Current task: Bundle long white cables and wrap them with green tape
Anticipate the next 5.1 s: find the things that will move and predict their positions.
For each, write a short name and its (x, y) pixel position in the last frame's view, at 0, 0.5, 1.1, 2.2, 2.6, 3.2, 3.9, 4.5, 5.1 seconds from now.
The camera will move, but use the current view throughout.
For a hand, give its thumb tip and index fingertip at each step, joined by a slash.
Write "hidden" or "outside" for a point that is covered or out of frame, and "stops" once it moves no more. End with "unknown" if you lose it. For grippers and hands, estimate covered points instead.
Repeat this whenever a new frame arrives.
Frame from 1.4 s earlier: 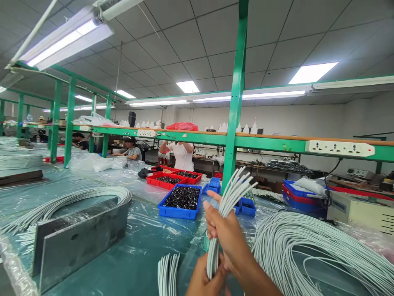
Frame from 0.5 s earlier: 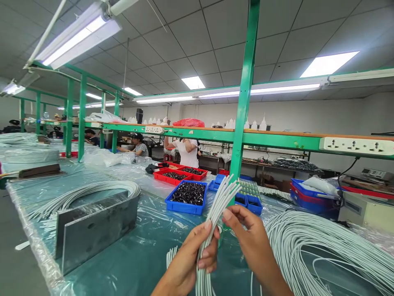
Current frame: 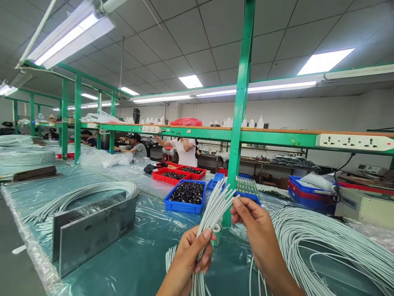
bundle of long white cables: (206, 230) (202, 229) (201, 230) (200, 237) (192, 236) (191, 239) (193, 240) (206, 230) (201, 230)
left hand: (211, 226)/(215, 240) (212, 227)/(214, 238) (212, 229)/(216, 237) (209, 229)/(217, 233) (204, 223)/(209, 227) (195, 221)/(199, 220) (198, 218)/(202, 219) (214, 220)/(222, 224) (211, 215)/(211, 225)
right hand: (236, 199)/(232, 207) (229, 202)/(227, 215) (229, 197)/(223, 206) (226, 191)/(223, 197) (244, 188)/(244, 204) (225, 275)/(225, 283) (211, 276)/(203, 280) (235, 179)/(234, 183) (227, 186)/(228, 195)

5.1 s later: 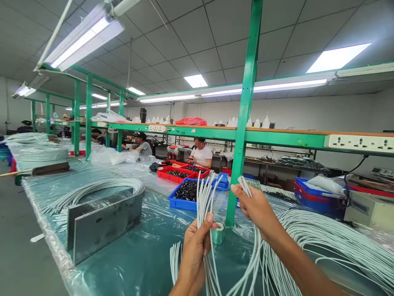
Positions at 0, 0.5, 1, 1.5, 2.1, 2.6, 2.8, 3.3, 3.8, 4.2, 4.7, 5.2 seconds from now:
bundle of long white cables: (204, 226) (202, 224) (206, 227) (246, 245) (249, 244) (245, 246) (245, 239) (245, 245) (242, 246) (244, 243) (247, 240) (239, 240)
left hand: (214, 212)/(214, 222) (210, 213)/(215, 221) (211, 216)/(217, 227) (211, 218)/(219, 221) (207, 218)/(211, 225) (212, 219)/(215, 221) (208, 216)/(210, 223) (210, 215)/(213, 223) stops
right hand: (230, 185)/(232, 194) (229, 192)/(232, 208) (223, 191)/(222, 197) (227, 192)/(225, 199) (230, 192)/(238, 210) (224, 194)/(227, 209) (232, 188)/(237, 208) (226, 194)/(226, 205) (218, 198)/(219, 203) (233, 190)/(234, 206) (236, 189)/(241, 213) (228, 191)/(228, 208)

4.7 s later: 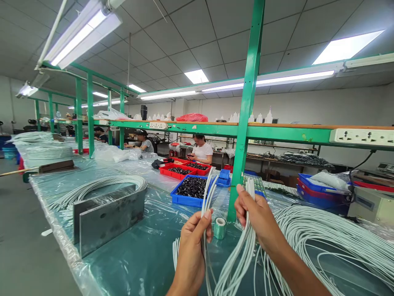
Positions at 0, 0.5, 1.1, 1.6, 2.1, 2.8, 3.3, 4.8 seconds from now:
bundle of long white cables: (248, 235) (240, 235) (242, 232) (245, 227) (246, 222) (262, 186) (259, 199) (213, 159)
left hand: (212, 210)/(213, 217) (213, 212)/(216, 217) (218, 216)/(221, 219) (216, 215)/(221, 225) (236, 202)/(241, 212) (268, 157)/(278, 187) (276, 176)/(275, 194) unknown
right hand: (237, 184)/(242, 209) (228, 186)/(229, 204) (238, 182)/(238, 206) (244, 174)/(237, 183) (230, 166)/(232, 184) (251, 124)/(252, 144) (262, 128)/(258, 152) (340, 287)/(331, 280)

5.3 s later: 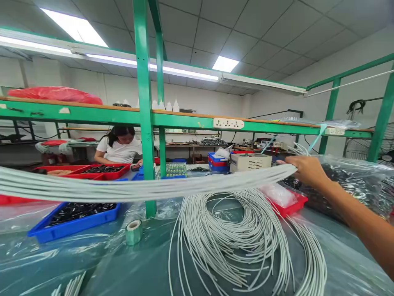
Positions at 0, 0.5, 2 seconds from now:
bundle of long white cables: (123, 191) (104, 288) outside

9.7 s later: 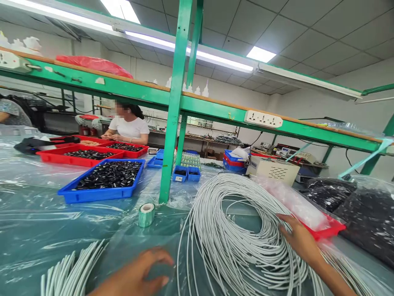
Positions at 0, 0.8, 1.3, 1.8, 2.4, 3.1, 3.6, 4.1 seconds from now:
few long white cables: hidden (186, 234) (182, 238) (184, 243) (187, 248) (186, 239) (178, 243) (180, 242)
left hand: (160, 284)/(170, 266) (180, 241)/(179, 246) (181, 239)/(183, 247) (186, 233)/(188, 241) (188, 239)/(188, 246) (186, 231)/(179, 231) (189, 225)/(186, 235) (190, 235)/(193, 237)
right hand: (282, 223)/(276, 216) (187, 226)/(188, 231) (191, 236)/(186, 237) (184, 290)/outside outside (200, 285)/(198, 278) (182, 254)/(185, 274) (197, 243)/(196, 253)

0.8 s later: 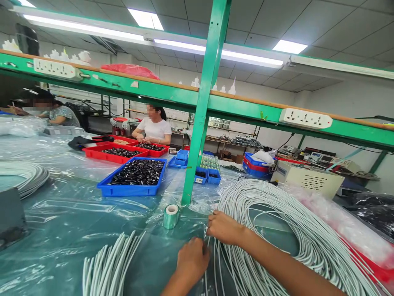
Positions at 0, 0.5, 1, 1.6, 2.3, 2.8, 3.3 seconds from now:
few long white cables: (212, 240) (209, 245) (212, 251) (215, 258) (212, 246) (207, 251) (208, 250)
left hand: (206, 247)/(205, 253) (208, 246)/(211, 255) (213, 241)/(216, 250) (216, 248)/(216, 255) (213, 238)/(206, 236) (220, 234)/(215, 244) (220, 244)/(222, 246)
right hand: (213, 232)/(214, 237) (219, 244)/(213, 244) outside outside outside/(227, 294) (212, 265)/(216, 289) (226, 254)/(226, 265)

